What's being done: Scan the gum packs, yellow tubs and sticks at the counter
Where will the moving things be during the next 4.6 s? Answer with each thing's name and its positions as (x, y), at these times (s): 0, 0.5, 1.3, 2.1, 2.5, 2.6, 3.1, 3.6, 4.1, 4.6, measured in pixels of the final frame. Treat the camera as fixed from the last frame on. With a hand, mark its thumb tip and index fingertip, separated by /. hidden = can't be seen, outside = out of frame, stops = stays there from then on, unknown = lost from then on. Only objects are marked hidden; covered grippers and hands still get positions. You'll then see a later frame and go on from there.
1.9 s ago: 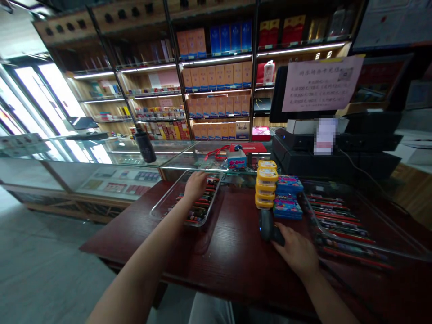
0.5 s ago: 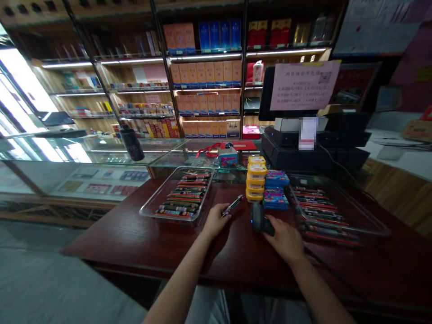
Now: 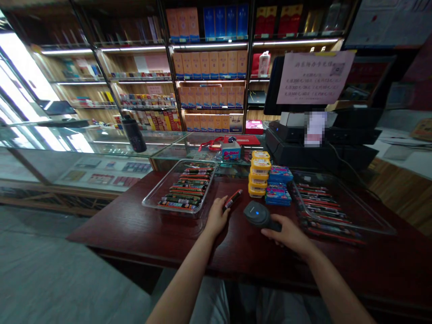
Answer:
black handheld barcode scanner: (260, 216) (261, 217) (258, 212) hidden hidden hidden (256, 203) (262, 215) stops
left hand: (228, 209)/(229, 197) (229, 209)/(230, 199) (228, 204)/(230, 195) (325, 200)/(329, 197) (318, 207)/(323, 208) (317, 208)/(320, 207) (320, 197)/(327, 193) (231, 183)/(239, 178) (188, 190)/(190, 189) (194, 187)/(191, 188)
right hand: (261, 230)/(262, 224) (262, 229)/(263, 229) (264, 222)/(264, 209) unknown

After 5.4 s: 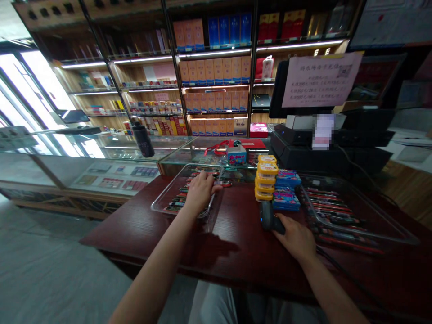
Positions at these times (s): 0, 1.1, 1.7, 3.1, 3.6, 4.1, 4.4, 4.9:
black handheld barcode scanner: (270, 219) (272, 220) (269, 216) hidden hidden (275, 227) (268, 219) (269, 218)
dark wrapped snack stick: (218, 184) (242, 207) (242, 206) hidden hidden hidden hidden hidden
left hand: (220, 187)/(213, 185) (240, 214)/(242, 209) (240, 213)/(241, 206) (341, 221)/(346, 215) (341, 221)/(344, 223) (306, 202)/(315, 197) (207, 187)/(211, 185) (198, 198)/(195, 197)
right hand: (275, 227)/(276, 216) (271, 237)/(273, 228) (270, 228)/(273, 218) unknown

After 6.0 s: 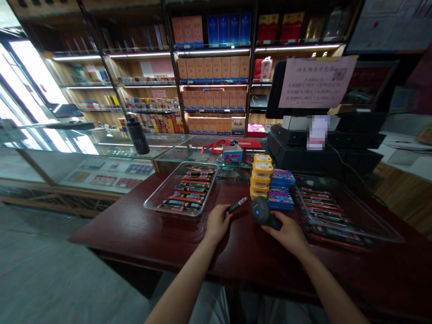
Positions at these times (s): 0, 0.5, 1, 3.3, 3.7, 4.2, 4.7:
black handheld barcode scanner: (263, 213) (264, 216) (265, 216) (270, 225) (262, 218) stops
left hand: (230, 216)/(232, 207) (229, 216)/(230, 208) (229, 215)/(229, 208) (310, 205)/(315, 202) (210, 180)/(212, 179) (187, 190)/(188, 188) (219, 186)/(218, 178)

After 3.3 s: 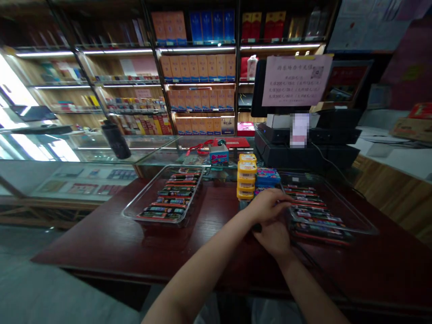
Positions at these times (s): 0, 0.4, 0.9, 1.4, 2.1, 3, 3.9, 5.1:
black handheld barcode scanner: (256, 228) (248, 220) (248, 220) (248, 220) (242, 220) (243, 218) (239, 206) (243, 210)
dark wrapped snack stick: hidden hidden hidden (206, 180) (217, 205) (217, 205) (282, 197) hidden
left hand: (291, 206)/(296, 202) (192, 185)/(195, 184) (170, 197)/(172, 194) (200, 191)/(200, 183) (213, 216)/(213, 210) (212, 215)/(212, 211) (267, 204)/(272, 197) (299, 196)/(304, 194)
right hand: (255, 226)/(255, 217) (254, 228)/(253, 218) (254, 228)/(254, 218) (254, 228)/(254, 217) (240, 238)/(243, 229) (245, 230)/(247, 220) (252, 225)/(252, 216) (254, 225)/(256, 219)

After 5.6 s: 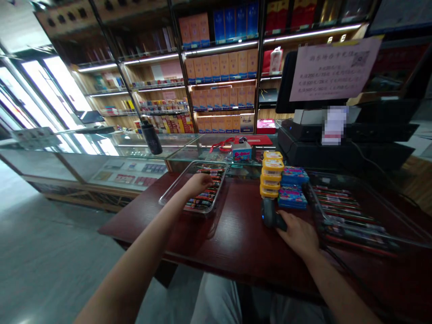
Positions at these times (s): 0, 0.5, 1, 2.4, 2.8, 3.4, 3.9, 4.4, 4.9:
black handheld barcode scanner: (271, 216) (271, 215) (271, 215) (274, 215) (272, 213) (267, 202) (268, 203) (268, 204) (275, 217)
dark wrapped snack stick: hidden hidden (237, 184) (248, 202) (244, 196) (333, 194) hidden hidden hidden
left hand: (211, 184)/(214, 185) (191, 198)/(194, 198) (233, 196)/(234, 184) (242, 212)/(242, 210) (240, 208)/(241, 203) (315, 201)/(319, 194) (337, 204)/(342, 199) (337, 197)/(347, 192) (235, 180)/(241, 175)

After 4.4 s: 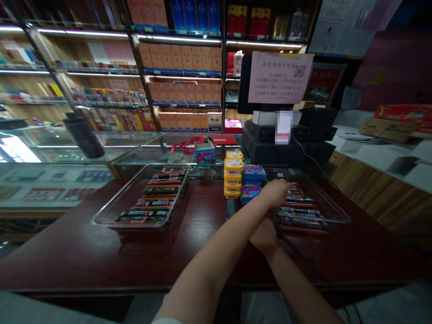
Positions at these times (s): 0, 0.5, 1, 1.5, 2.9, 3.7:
black handheld barcode scanner: (231, 208) (237, 220) (238, 219) (237, 219) (226, 228) (231, 219)
dark wrapped snack stick: hidden hidden hidden (165, 178) (203, 206) (203, 204)
left hand: (287, 194)/(294, 188) (193, 187)/(200, 181) (153, 200)/(157, 195) (151, 189)/(155, 186) (196, 220)/(195, 214) (195, 218)/(195, 212)
right hand: (245, 223)/(244, 216) (244, 227)/(243, 215) (244, 227)/(243, 216) (243, 227)/(243, 215) (224, 247)/(227, 237) (239, 229)/(237, 216)

